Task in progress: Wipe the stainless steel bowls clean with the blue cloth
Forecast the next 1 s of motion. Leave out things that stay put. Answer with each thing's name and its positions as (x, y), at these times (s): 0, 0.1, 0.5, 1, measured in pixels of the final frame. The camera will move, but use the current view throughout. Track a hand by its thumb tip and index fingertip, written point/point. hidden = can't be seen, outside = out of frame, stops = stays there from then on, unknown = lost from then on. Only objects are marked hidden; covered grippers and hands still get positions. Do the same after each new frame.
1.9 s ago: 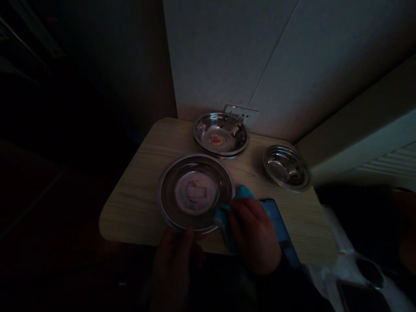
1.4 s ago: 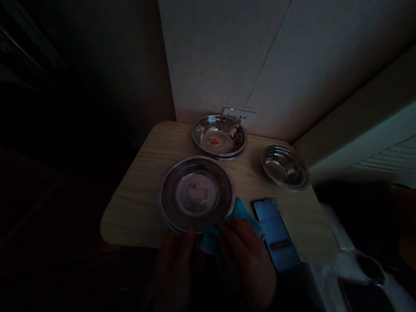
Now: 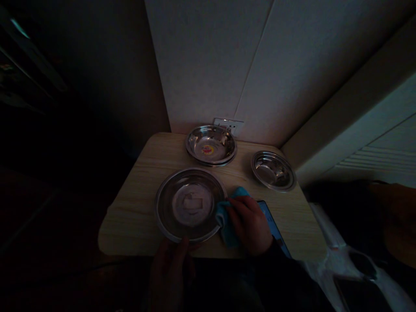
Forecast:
blue cloth: (229, 215) (225, 224) (235, 240) (219, 242)
left hand: (190, 237)/(191, 246) (191, 236)/(191, 247) (184, 238)/(189, 254) (198, 234)/(199, 246)
right hand: (229, 211)/(224, 204) (228, 216)/(222, 207) (246, 222)/(239, 218) (223, 223)/(226, 222)

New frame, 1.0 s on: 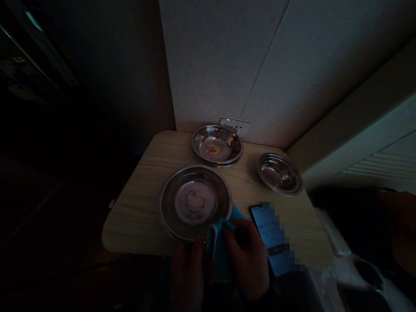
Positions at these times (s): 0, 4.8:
blue cloth: (223, 244) (236, 219)
right hand: (227, 224)/(230, 224) (246, 205)/(249, 207)

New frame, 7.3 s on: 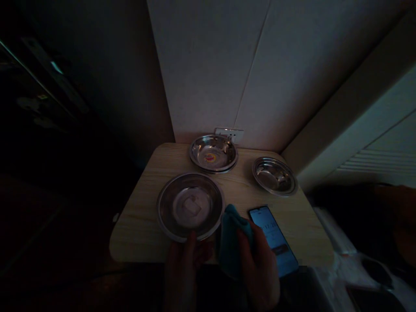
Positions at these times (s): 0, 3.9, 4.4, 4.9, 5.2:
large stainless steel bowl: (191, 207) hidden hidden (204, 212) (204, 214)
blue cloth: (234, 240) (218, 259) (221, 259) (222, 253) (232, 242)
right hand: (243, 229)/(240, 219) (223, 239)/(217, 238) (228, 240)/(222, 234) (230, 237)/(222, 229) (233, 225)/(226, 219)

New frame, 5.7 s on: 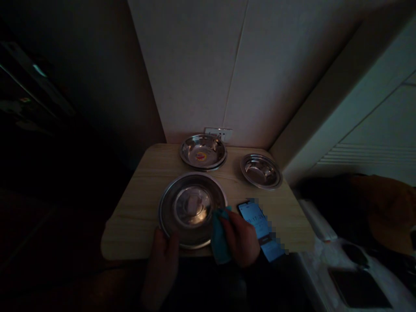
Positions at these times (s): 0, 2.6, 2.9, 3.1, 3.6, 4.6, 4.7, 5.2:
large stainless steel bowl: (193, 210) hidden hidden (193, 211) (198, 213) (203, 216) (200, 214) (191, 205)
blue cloth: (220, 234) (223, 216) (223, 221) (222, 234) (227, 214) (196, 211) (192, 213) (202, 200)
right hand: (220, 219)/(214, 213) (226, 198)/(223, 201) (226, 203)/(223, 204) (229, 216)/(226, 217) (226, 200)/(223, 197) (193, 226)/(184, 230) (189, 218)/(181, 221) (201, 188)/(191, 182)

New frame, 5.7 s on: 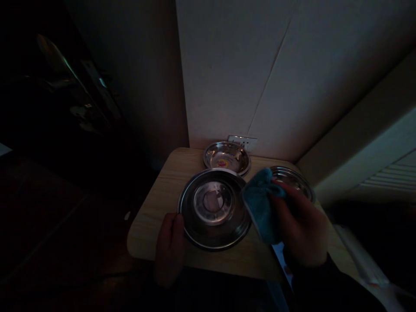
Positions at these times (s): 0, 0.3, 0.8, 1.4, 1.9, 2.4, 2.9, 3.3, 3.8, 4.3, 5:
large stainless steel bowl: (215, 209) (214, 207) (214, 205) (198, 203) (204, 209) (207, 211) stops
blue cloth: (263, 205) (269, 210) (267, 221) (266, 224) (269, 214) (259, 224) (254, 223) (249, 222) (243, 223) (242, 223) (235, 220)
left hand: (179, 215)/(183, 225) (182, 214)/(185, 224) (184, 216)/(186, 224) (167, 213)/(170, 219) (179, 212)/(181, 221) (215, 216)/(215, 210) (222, 214)/(224, 215) (190, 208)/(190, 208) (208, 217)/(212, 214) (209, 215)/(211, 213) (138, 205)/(136, 208)
right hand: (273, 196)/(270, 183) (280, 205)/(275, 190) (279, 204)/(269, 197) (274, 208)/(268, 199) (281, 196)/(274, 191) (268, 202)/(261, 199) (263, 200)/(255, 197) (257, 198)/(251, 196) (250, 200)/(244, 198) (251, 201)/(245, 196) (241, 197)/(238, 194)

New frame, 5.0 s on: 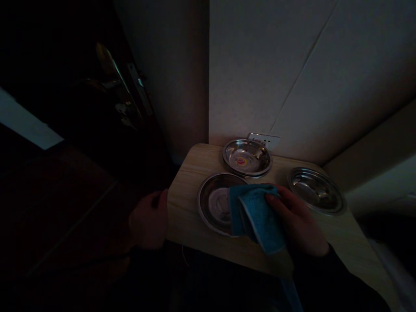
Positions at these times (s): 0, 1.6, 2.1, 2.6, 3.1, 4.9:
large stainless steel bowl: (226, 205) (229, 206) (244, 216) (247, 214) (245, 215) hidden
blue cloth: (257, 215) (289, 203) (264, 209) (262, 227) (251, 196) (223, 212)
left hand: (166, 192)/(162, 194) (203, 208)/(206, 205) (215, 213)/(212, 209) (247, 212)/(240, 207) (214, 197)/(213, 203) unknown
right hand: (265, 194)/(261, 191) (306, 202)/(304, 192) (272, 188)/(271, 190) (265, 206)/(263, 209) (258, 208)/(245, 193) (229, 233)/(215, 218)

